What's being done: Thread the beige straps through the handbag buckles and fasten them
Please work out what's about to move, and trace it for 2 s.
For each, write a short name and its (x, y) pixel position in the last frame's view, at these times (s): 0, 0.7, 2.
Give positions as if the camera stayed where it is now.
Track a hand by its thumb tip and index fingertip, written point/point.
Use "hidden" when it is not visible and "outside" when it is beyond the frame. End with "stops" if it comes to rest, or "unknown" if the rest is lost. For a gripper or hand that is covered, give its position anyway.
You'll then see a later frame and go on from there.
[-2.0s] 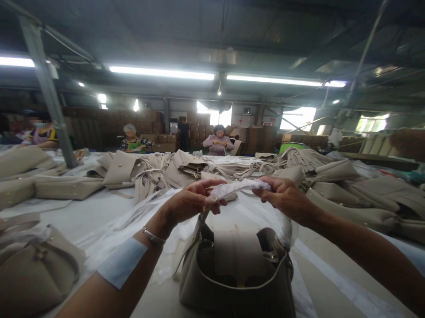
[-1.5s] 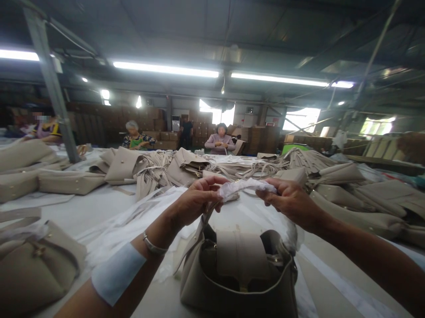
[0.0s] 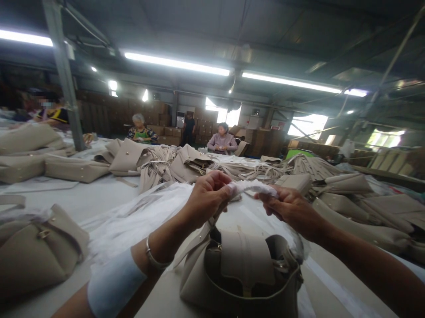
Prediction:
beige handbag: (240, 272) (231, 268) (233, 269)
white wrapping strip: (251, 187) (246, 184) (235, 190)
left hand: (241, 186)/(232, 187) (226, 191)/(228, 200) (221, 206)/(226, 201)
right hand: (257, 195)/(260, 204) (256, 190)/(261, 194) (244, 189)/(240, 188)

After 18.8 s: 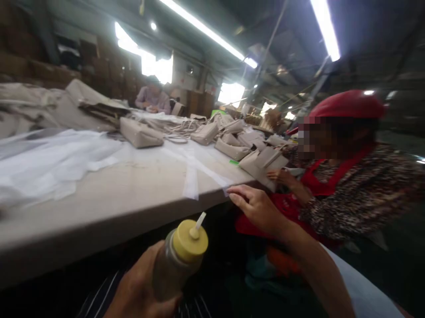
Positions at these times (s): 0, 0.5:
left hand: (175, 280)/(171, 249) (170, 288)/(172, 251)
right hand: (230, 195)/(225, 195) (175, 266)/(189, 230)

